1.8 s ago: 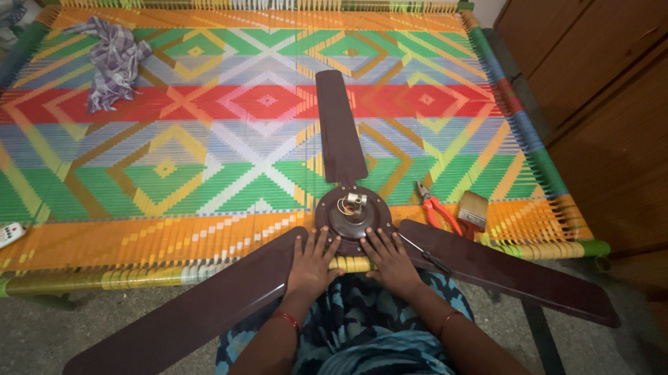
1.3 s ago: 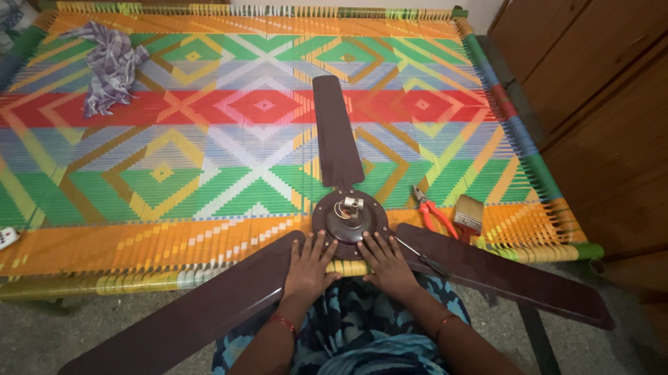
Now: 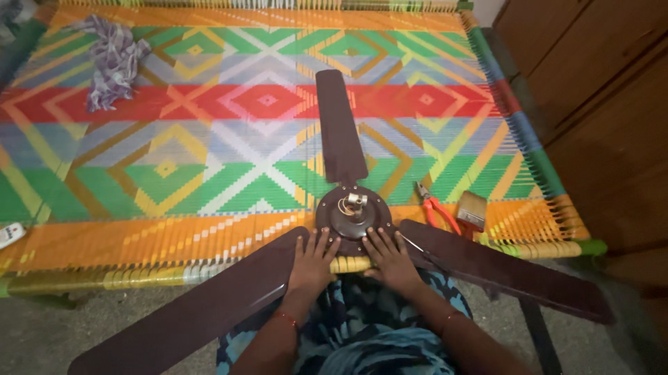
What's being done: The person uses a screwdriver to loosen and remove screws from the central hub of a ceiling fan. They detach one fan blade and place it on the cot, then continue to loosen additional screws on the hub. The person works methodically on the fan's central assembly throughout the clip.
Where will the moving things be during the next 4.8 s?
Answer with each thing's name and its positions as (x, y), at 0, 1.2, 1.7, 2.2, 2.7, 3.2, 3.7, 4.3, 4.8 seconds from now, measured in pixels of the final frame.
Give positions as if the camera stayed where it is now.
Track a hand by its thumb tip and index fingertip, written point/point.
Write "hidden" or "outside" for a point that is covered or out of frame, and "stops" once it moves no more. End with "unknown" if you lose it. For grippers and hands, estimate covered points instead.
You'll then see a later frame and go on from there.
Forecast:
brown three-blade ceiling fan: (353, 219) (351, 230) (353, 247) (358, 256) stops
black-handled screwdriver: (426, 255) (426, 255) (426, 255) (426, 255) (427, 257) (465, 248) (449, 226) (452, 240) (454, 252)
small metal screw: hidden (381, 250) (384, 270) (392, 277) stops
left hand: (335, 279)/(338, 239) (304, 242)/(297, 231) (302, 254)/(296, 252) (311, 263)/(296, 271) (321, 245)/(315, 229) (332, 243)/(323, 224) (332, 243)/(323, 227) (331, 245)/(324, 231) (329, 238)/(326, 226)
right hand: (364, 275)/(364, 238) (419, 239)/(424, 239) (426, 258)/(429, 260) (435, 268)/(438, 263) (418, 287)/(424, 279) (441, 234)/(440, 231) (429, 218)/(443, 204) (436, 241)/(451, 224) (443, 248)/(441, 236)

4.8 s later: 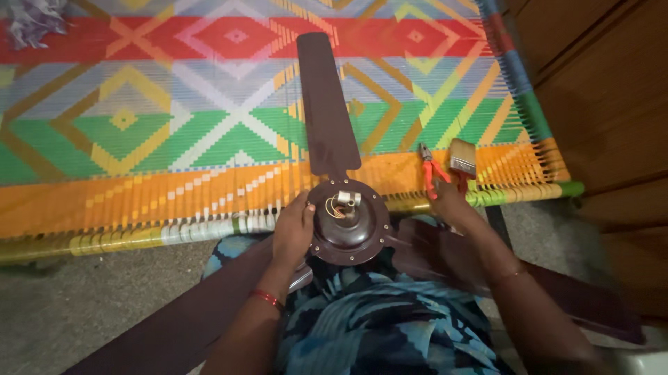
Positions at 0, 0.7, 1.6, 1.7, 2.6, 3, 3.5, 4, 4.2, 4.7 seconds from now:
black-handled screwdriver: (452, 225) (443, 215) (434, 219) (445, 221) (432, 229) (427, 227) (408, 227) (415, 217) (410, 217) (399, 220)
left hand: (311, 205)/(306, 190) (231, 187)/(232, 174) (319, 213)/(310, 196) (319, 213)/(310, 197) (359, 256)/(368, 243) (329, 222)/(329, 211) (322, 212)/(306, 192) (322, 212)/(310, 197) stops
right hand: (430, 202)/(429, 189) (445, 201)/(442, 183) (433, 211)/(424, 199) (431, 201)/(419, 205) (412, 208)/(426, 196) (410, 206)/(425, 196) (402, 207)/(413, 195) (411, 198)/(426, 192) (405, 201)/(419, 194) (387, 212)/(394, 199)

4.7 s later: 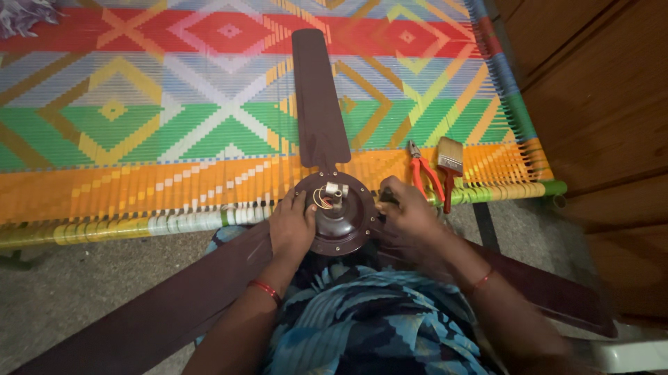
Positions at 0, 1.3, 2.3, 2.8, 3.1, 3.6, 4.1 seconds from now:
right hand: (376, 206)/(384, 194) (382, 175)/(384, 192) (394, 190)/(399, 180) (394, 197)/(393, 184) (398, 194)/(393, 181) (396, 198)/(391, 187) (390, 201)/(391, 190)

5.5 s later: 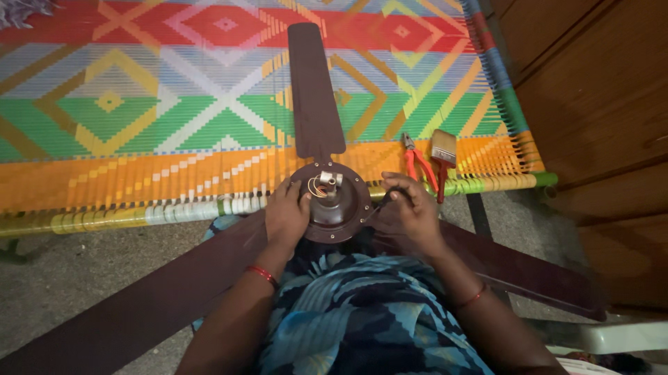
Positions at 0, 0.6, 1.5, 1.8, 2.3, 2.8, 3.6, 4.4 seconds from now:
black-handled screwdriver: (384, 200) (385, 200) (377, 198) (378, 196) (372, 198) (370, 196) (372, 199) (378, 196)
left hand: (308, 195)/(298, 182) (308, 195)/(297, 181) (307, 196)/(297, 182) (307, 195)/(298, 178) (365, 205)/(369, 176) (367, 202)/(371, 193) stops
right hand: (394, 194)/(389, 181) (382, 196)/(383, 189) (379, 202)/(375, 184) (376, 201)/(370, 188) (375, 203)/(365, 191) (370, 194)/(380, 192) (363, 202)/(386, 199) (373, 200)/(380, 189)

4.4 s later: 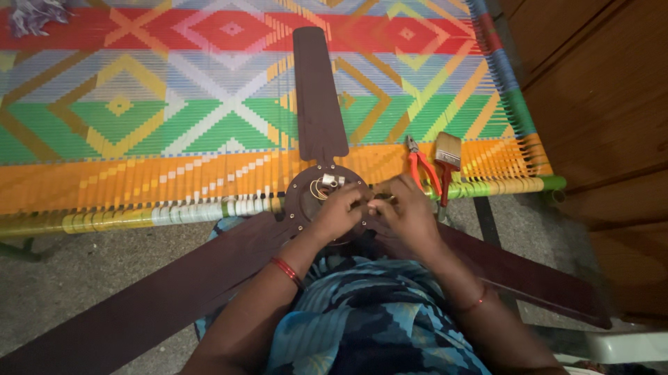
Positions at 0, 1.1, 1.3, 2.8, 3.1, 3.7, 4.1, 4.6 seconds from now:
black-handled screwdriver: (379, 198) (365, 201) (370, 199) (354, 206) (357, 201) (352, 206) (374, 204) (375, 204)
left hand: (365, 208)/(372, 197) (371, 209)/(374, 193) (370, 207)/(377, 200) (376, 217)/(367, 206) (374, 213)/(365, 201) (368, 212)/(364, 203) (376, 215)/(362, 201) (352, 220)/(355, 213)
right hand: (373, 202)/(380, 191) (411, 216)/(415, 210) (412, 215)/(416, 211) (410, 216)/(412, 209) (410, 215)/(412, 208) (409, 212)/(416, 208) (374, 217)/(384, 195) (382, 202)/(373, 189)

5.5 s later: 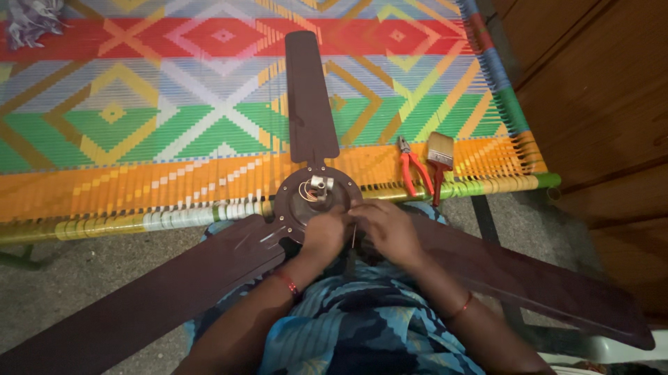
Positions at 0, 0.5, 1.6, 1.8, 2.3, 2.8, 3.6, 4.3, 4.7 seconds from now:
black-handled screwdriver: (352, 251) (353, 265) (396, 199) (396, 198) (396, 198) (398, 199) (398, 200) (405, 204) (406, 203)
small metal screw: hidden hidden (356, 226) (355, 225) hidden hidden hidden (237, 168) hidden
left hand: (355, 227)/(353, 222) (349, 232)/(356, 221) (360, 231)/(351, 225) (353, 225)/(356, 221) (350, 228)/(353, 221) (361, 229)/(352, 223) (351, 216)/(350, 212) (237, 170)/(238, 167) (240, 180)/(247, 179)
right hand: (365, 221)/(355, 211) (360, 269)/(350, 261) (396, 199)/(408, 173) (399, 197)/(409, 172) (397, 198)/(408, 174) (398, 198)/(408, 176) (398, 199)/(409, 177) (409, 202)/(419, 179) (410, 200)/(419, 177)

